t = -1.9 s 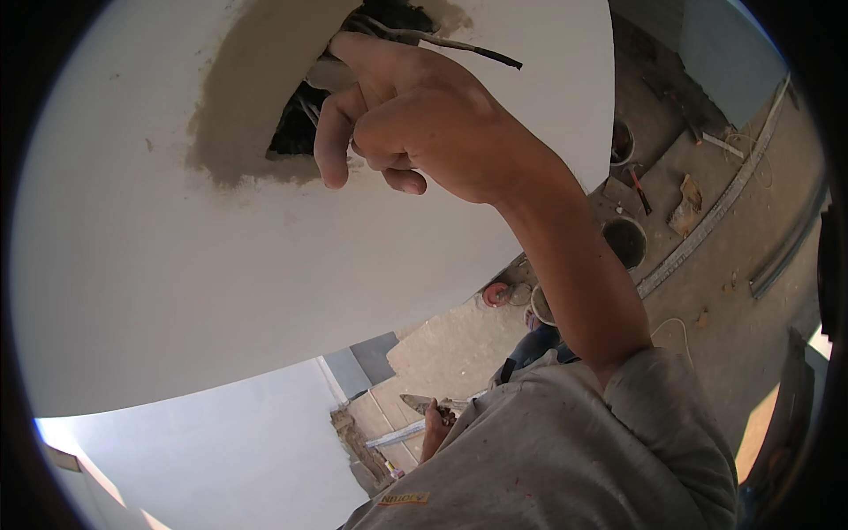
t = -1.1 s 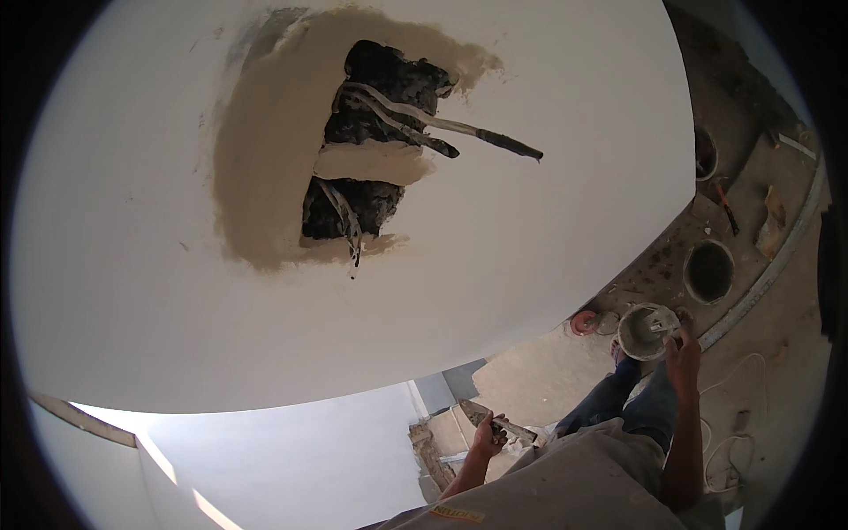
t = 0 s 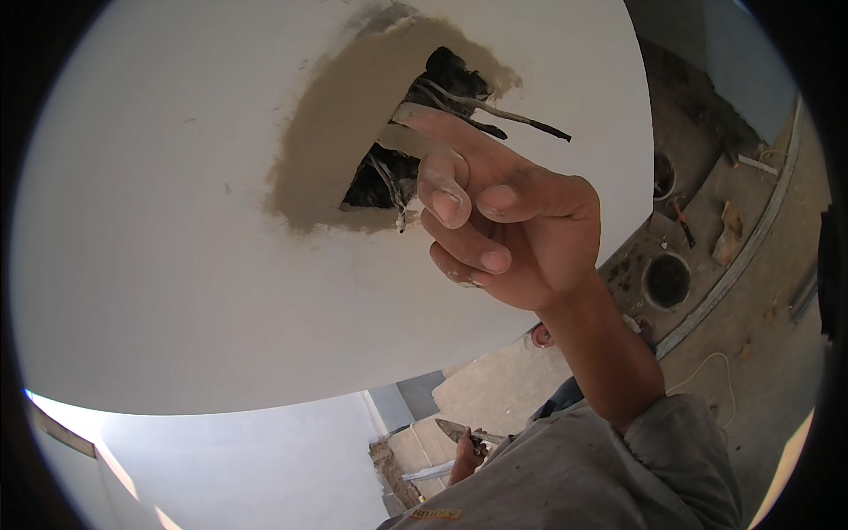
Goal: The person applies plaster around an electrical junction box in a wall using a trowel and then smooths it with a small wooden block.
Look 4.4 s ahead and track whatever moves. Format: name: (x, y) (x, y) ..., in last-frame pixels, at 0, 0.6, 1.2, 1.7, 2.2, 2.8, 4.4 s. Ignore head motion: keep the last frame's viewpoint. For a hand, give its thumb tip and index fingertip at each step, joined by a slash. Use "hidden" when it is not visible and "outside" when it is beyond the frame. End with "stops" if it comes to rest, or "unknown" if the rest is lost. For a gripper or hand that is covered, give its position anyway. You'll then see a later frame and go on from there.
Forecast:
right hand: (498, 203)/(397, 108) (484, 211)/(414, 113) (435, 221)/(423, 112) (559, 292)/(539, 259) (542, 317)/(533, 283) (381, 273)/(417, 152) (395, 248)/(418, 146)

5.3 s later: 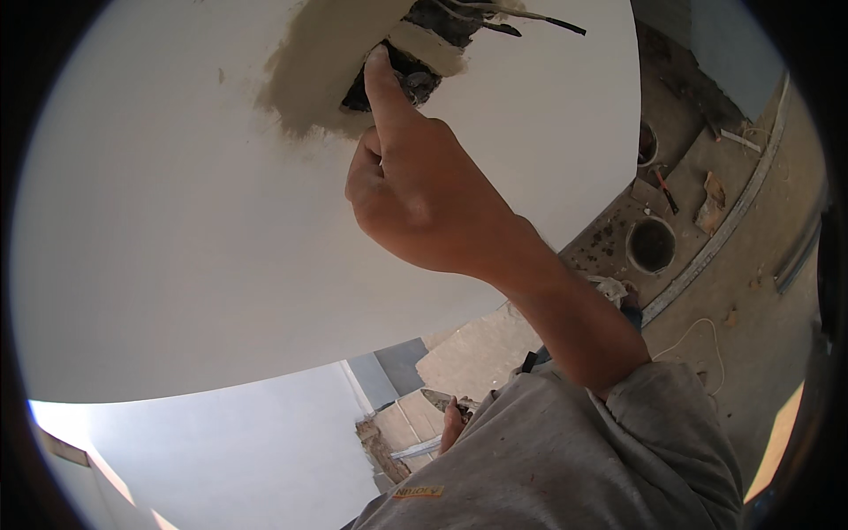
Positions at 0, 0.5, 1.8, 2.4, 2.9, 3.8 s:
right hand: (374, 182)/(392, 79) (390, 202)/(405, 77) (531, 203)/(523, 199) (434, 179)/(437, 74) (459, 207)/(437, 112) (442, 189)/(384, 112)

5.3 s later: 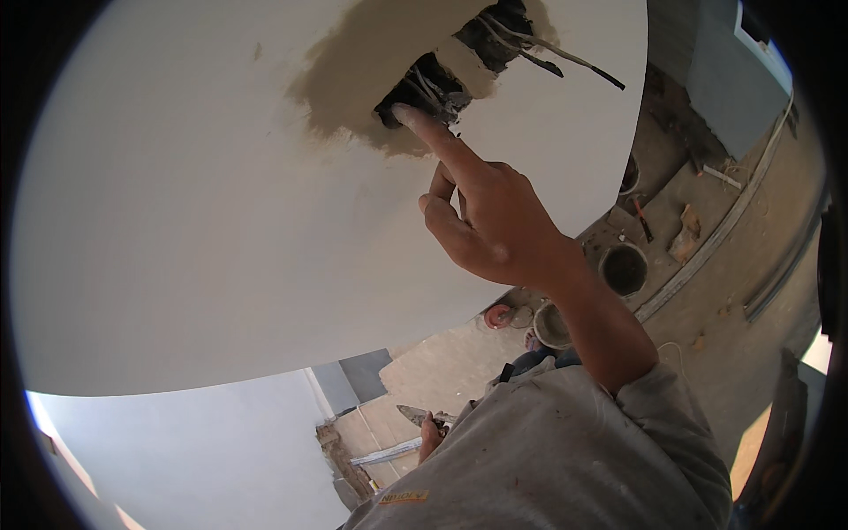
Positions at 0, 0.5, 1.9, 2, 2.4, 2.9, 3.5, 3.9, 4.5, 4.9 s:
right hand: (441, 205)/(418, 118) (448, 206)/(420, 125) (426, 184)/(469, 156) (406, 237)/(431, 174) (402, 225)/(388, 130) (416, 214)/(377, 133) (446, 182)/(429, 119) (516, 274)/(492, 231) (629, 284)/(636, 268) (491, 239)/(481, 151)

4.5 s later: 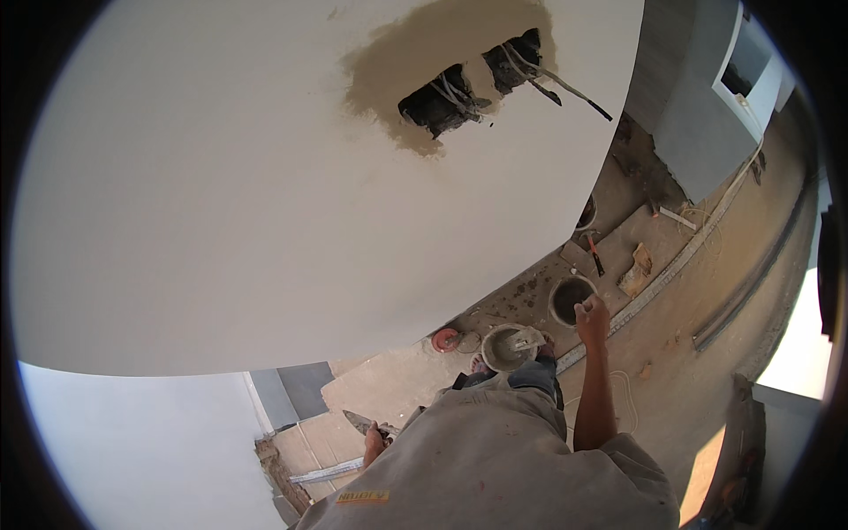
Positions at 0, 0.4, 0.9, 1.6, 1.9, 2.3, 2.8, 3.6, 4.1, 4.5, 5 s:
left hand: (370, 424)/(386, 424) (363, 414)/(377, 416) (373, 430)/(391, 431) (372, 425)/(388, 426) (371, 425)/(386, 425) (375, 422)/(389, 422) (377, 421)/(391, 422) (382, 423)/(395, 422) (369, 413)/(383, 414) (382, 416)/(396, 417) (387, 420)/(400, 419)
right hand: (576, 313)/(584, 298) (455, 250)/(454, 171) (438, 232)/(429, 145) (432, 229)/(410, 150) (439, 219)/(407, 159) (450, 193)/(409, 156) (470, 180)/(425, 140) (604, 282)/(582, 270) (505, 300)/(506, 288) (466, 219)/(455, 158) (461, 212)/(447, 165)

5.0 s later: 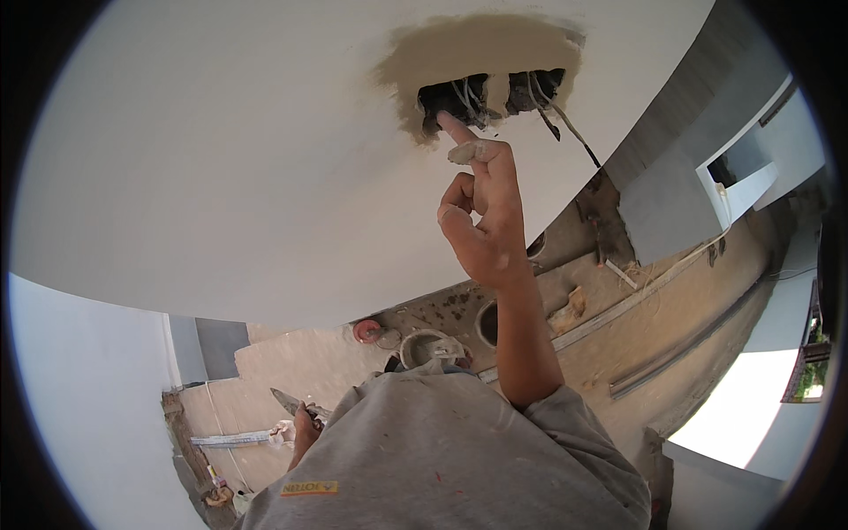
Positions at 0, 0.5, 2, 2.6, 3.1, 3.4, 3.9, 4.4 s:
right hand: (452, 213)/(456, 163) (470, 197)/(446, 129) (457, 140)/(458, 140) (462, 141)/(462, 139) (506, 332)/(510, 324) (463, 272)/(473, 227) (434, 210)/(448, 138) (482, 202)/(448, 140)

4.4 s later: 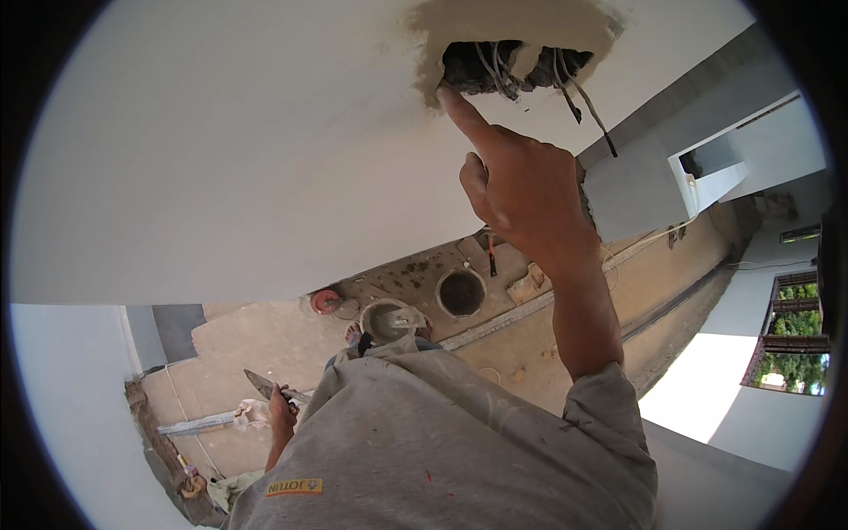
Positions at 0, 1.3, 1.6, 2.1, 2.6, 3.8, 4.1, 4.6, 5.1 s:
pointed metal trowel: (274, 391) (274, 364) (307, 348) (330, 337) (323, 340) (313, 344) (305, 347) (356, 307) (439, 261)
left hand: (273, 382)/(286, 384) (278, 361)/(279, 372) (313, 343)/(311, 353) (337, 332)/(336, 341) (329, 332)/(331, 340) (321, 338)/(325, 346) (313, 336)/(318, 344) (365, 306)/(363, 313) (459, 256)/(454, 274)
right hand: (480, 163)/(453, 96) (564, 346)/(556, 342) (468, 355)/(471, 354) (479, 334)/(484, 327) (521, 181)/(546, 117) (530, 158)/(528, 81) (556, 258)/(537, 221) (465, 344)/(470, 326) (432, 318)/(432, 282)

